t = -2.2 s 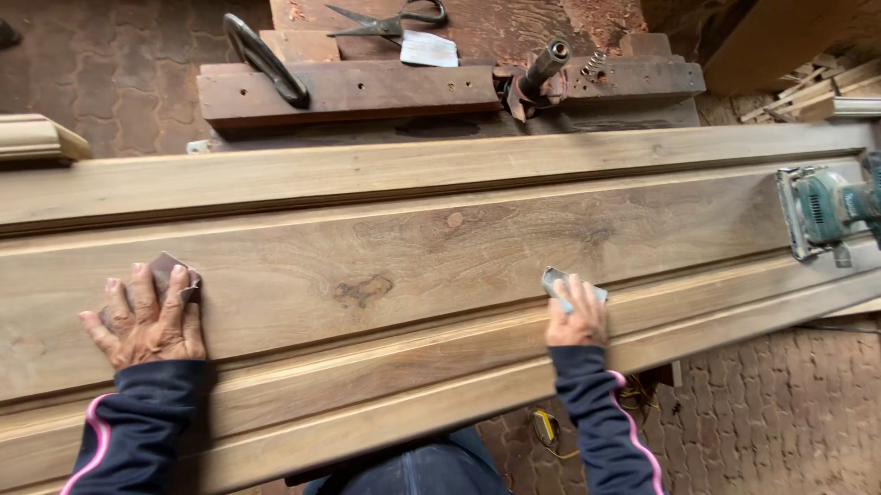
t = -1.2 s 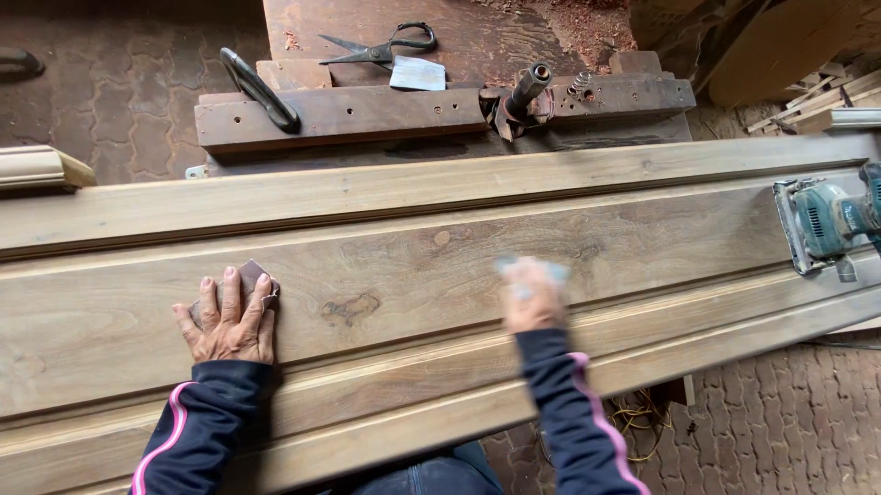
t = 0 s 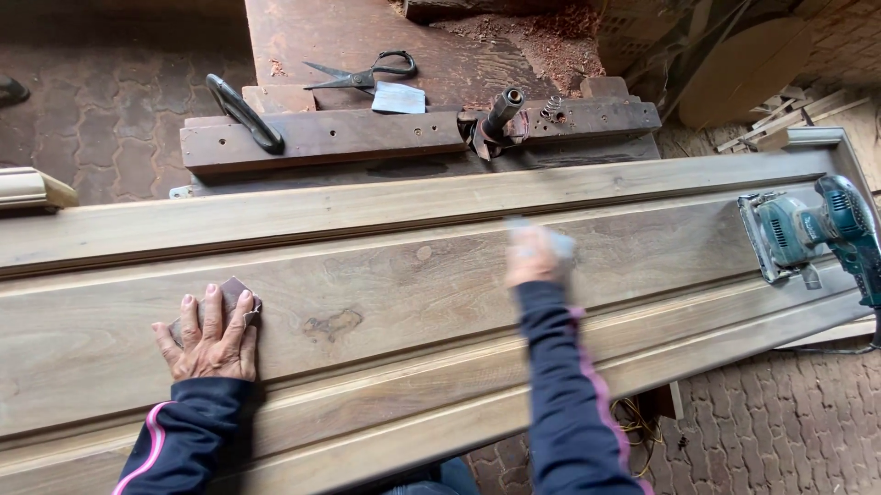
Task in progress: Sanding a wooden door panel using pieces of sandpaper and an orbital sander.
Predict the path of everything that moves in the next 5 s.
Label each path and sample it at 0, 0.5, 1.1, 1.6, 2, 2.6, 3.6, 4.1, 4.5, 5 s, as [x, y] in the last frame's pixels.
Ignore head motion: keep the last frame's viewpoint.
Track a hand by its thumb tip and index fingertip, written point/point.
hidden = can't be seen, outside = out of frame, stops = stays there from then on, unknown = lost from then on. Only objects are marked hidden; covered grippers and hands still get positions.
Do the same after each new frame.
grey-blue sandpaper sheet: [541, 242] [333, 337] [419, 345] [416, 346] [450, 314] [697, 238] [553, 206] [695, 165] [700, 171] [478, 200]
brown sandpaper piece: [231, 301] [235, 305] [232, 305] [226, 304] [235, 300] [375, 266] [383, 265] [349, 285] [362, 278] [380, 267]
left hand: [256, 329]/[247, 295] [260, 332]/[252, 298] [259, 331]/[250, 299] [254, 330]/[247, 297] [263, 327]/[256, 292] [399, 280]/[387, 255] [407, 285]/[395, 263] [384, 297]/[380, 279] unknown
right hand: [518, 245]/[523, 236] [331, 383]/[305, 343] [407, 375]/[397, 347] [406, 363]/[397, 342] [434, 336]/[429, 310] [685, 234]/[694, 238] [539, 227]/[540, 200] [654, 182]/[661, 164] [682, 172]/[692, 161] [470, 232]/[458, 205]

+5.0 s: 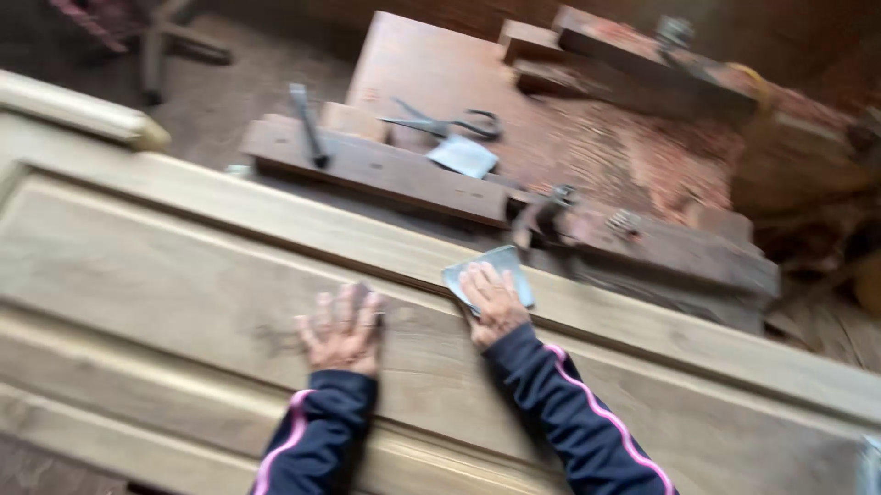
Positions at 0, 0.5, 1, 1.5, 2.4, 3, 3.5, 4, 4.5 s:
grey-blue sandpaper sheet: [489, 282] [428, 259] [277, 198] [475, 293] [462, 278] [415, 254] [608, 322] [512, 274] [529, 332]
brown sandpaper piece: [355, 305] [328, 305] [207, 277] [205, 275] [272, 292] [267, 296] [265, 293] [275, 290] [300, 293]
left hand: [378, 329]/[375, 297] [338, 328]/[348, 297] [235, 300]/[229, 267] [230, 300]/[227, 265] [302, 318]/[294, 285] [299, 317]/[289, 285] [296, 315]/[287, 285] [300, 312]/[292, 287] [322, 314]/[315, 280]
right hand: [465, 312]/[463, 278] [435, 301]/[406, 259] [269, 228]/[249, 199] [454, 298]/[453, 272] [443, 286]/[437, 267] [408, 278]/[386, 254] [592, 336]/[586, 313] [496, 297]/[493, 267] [511, 340]/[506, 326]

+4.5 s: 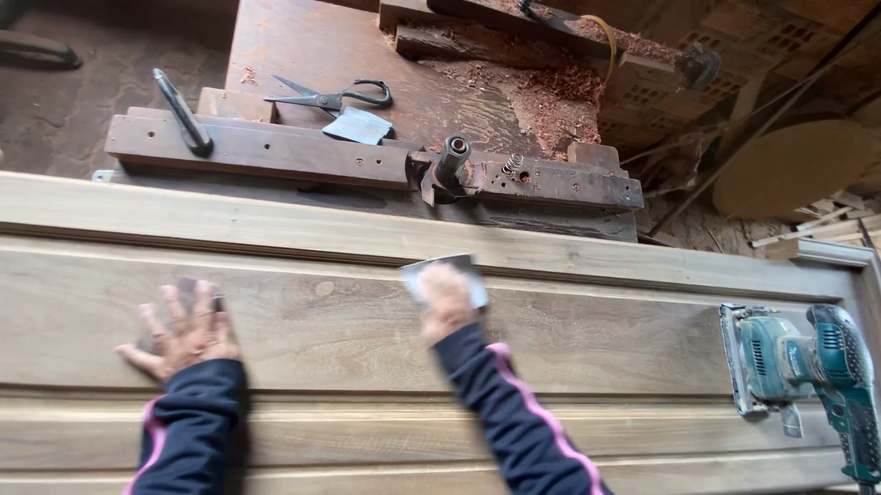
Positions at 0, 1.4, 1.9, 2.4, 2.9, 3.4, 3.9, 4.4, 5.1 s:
grey-blue sandpaper sheet: [443, 283] [541, 346] [549, 354] [541, 351] [508, 365] [457, 289] [309, 266] [304, 263] [529, 277]
brown sandpaper piece: [193, 300] [215, 306] [211, 306] [210, 306] [205, 309] [201, 308] [194, 303] [203, 300] [322, 309]
left hand: [226, 316]/[207, 282] [250, 323]/[235, 295] [248, 323]/[232, 296] [245, 321]/[230, 295] [242, 320]/[227, 295] [239, 321]/[219, 293] [234, 319]/[213, 288] [237, 319]/[223, 288] [346, 331]/[336, 303]
right hand: [429, 295]/[421, 283] [538, 374]/[538, 361] [529, 388]/[541, 374] [548, 384]/[546, 368] [528, 399]/[506, 367] [473, 301]/[462, 294] [338, 275]/[317, 267] [324, 276]/[321, 271] [529, 289]/[533, 286]

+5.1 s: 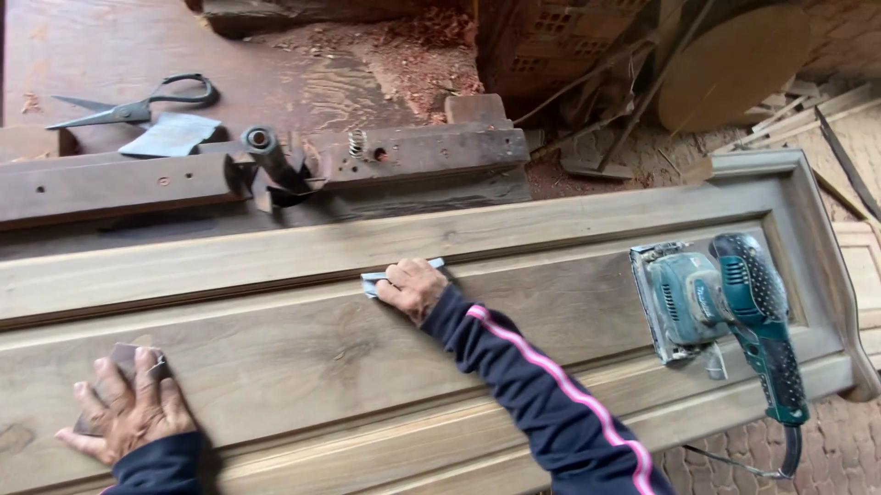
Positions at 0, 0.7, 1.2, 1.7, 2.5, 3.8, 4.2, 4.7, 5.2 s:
grey-blue sandpaper sheet: [392, 278] [531, 255] [308, 306] [182, 293] outside outside outside outside outside
brown sandpaper piece: [134, 367] [125, 369] [142, 379] outside outside outside outside outside outside
left hand: [176, 383]/[153, 355] [171, 385]/[145, 354] [178, 389]/[156, 358] outside outside outside outside outside outside
right hand: [395, 290]/[397, 287] [512, 272]/[519, 265] [323, 309]/[304, 306] [196, 304]/[180, 300] outside outside outside outside outside

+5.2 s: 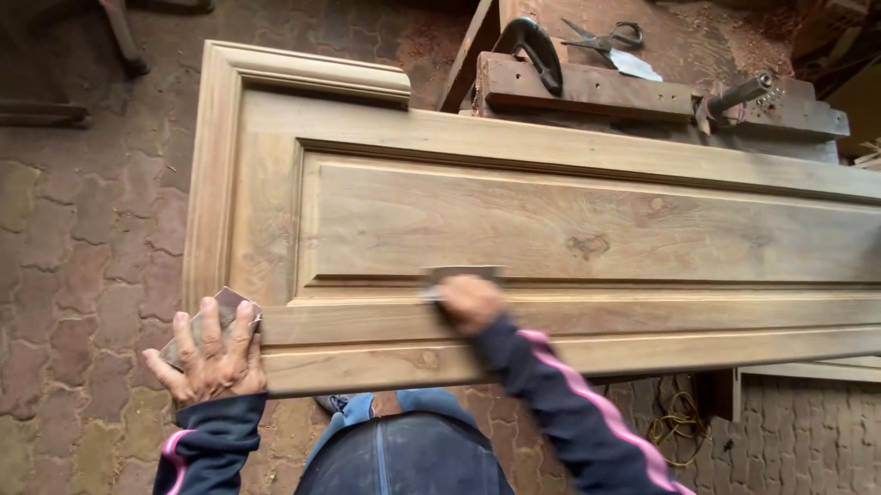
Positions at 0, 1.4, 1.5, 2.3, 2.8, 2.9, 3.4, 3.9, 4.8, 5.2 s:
grey-blue sandpaper sheet: [460, 279] [475, 285] [431, 285] [470, 289] [406, 282] [358, 285] [574, 288] [599, 285] [593, 286] [601, 291]
brown sandpaper piece: [220, 313] [210, 316] [210, 317] [210, 320] [219, 311] [224, 310] [202, 315] [341, 300] [402, 299] [524, 316]
left hand: [256, 334]/[246, 307] [247, 332]/[235, 306] [247, 333]/[235, 306] [245, 337]/[235, 311] [253, 330]/[245, 302] [258, 328]/[248, 301] [240, 332]/[230, 306] [360, 327]/[355, 299] [415, 324]/[418, 296] [537, 336]/[538, 314]
right hand: [450, 302]/[444, 292] [475, 291]/[468, 277] [429, 295]/[422, 283] [456, 302]/[455, 294] [387, 300]/[389, 293] [327, 298]/[331, 293] [575, 290]/[564, 284] [575, 299]/[575, 293] [583, 296]/[586, 294] [578, 296]/[578, 292]

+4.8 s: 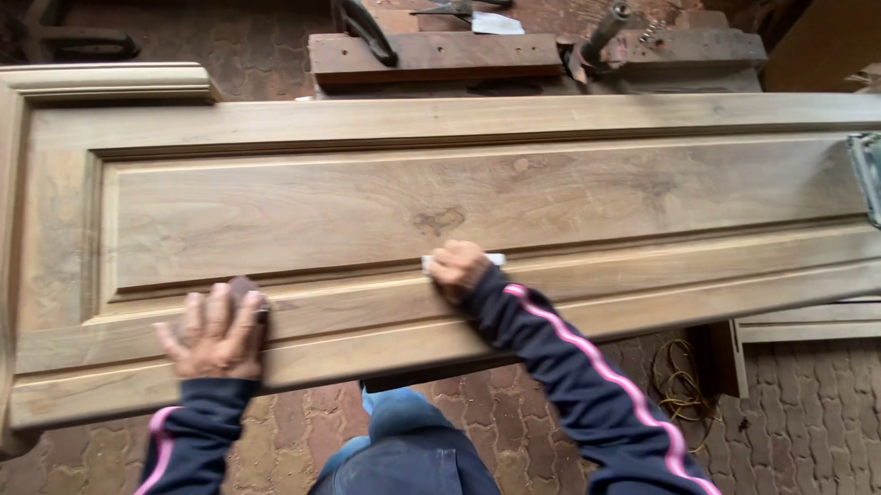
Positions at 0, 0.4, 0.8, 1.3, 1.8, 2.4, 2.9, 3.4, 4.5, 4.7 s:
grey-blue sandpaper sheet: [454, 261] [462, 265] [574, 254] [588, 261] [713, 253] [714, 247] [846, 234] [795, 267] [630, 309] [758, 293]
brown sandpaper piece: [237, 298] [375, 302] [378, 303] [433, 288] [435, 287] [433, 288] [437, 282] [435, 292] stops
left hand: [261, 324]/[255, 294] [398, 322]/[391, 298] [405, 321]/[395, 296] [456, 305]/[445, 283] [457, 303]/[446, 285] [454, 309]/[443, 295] [453, 309]/[446, 293] [455, 313]/[444, 294] [462, 315]/[450, 291] [463, 311]/[453, 288]
right hand: [445, 274]/[447, 271] [434, 274]/[435, 270] [555, 264]/[551, 259] [584, 275]/[586, 271] [695, 259]/[692, 258] [716, 251]/[714, 250] [842, 246]/[836, 242] [775, 284]/[783, 264] [624, 327]/[627, 305] [717, 306]/[717, 290]

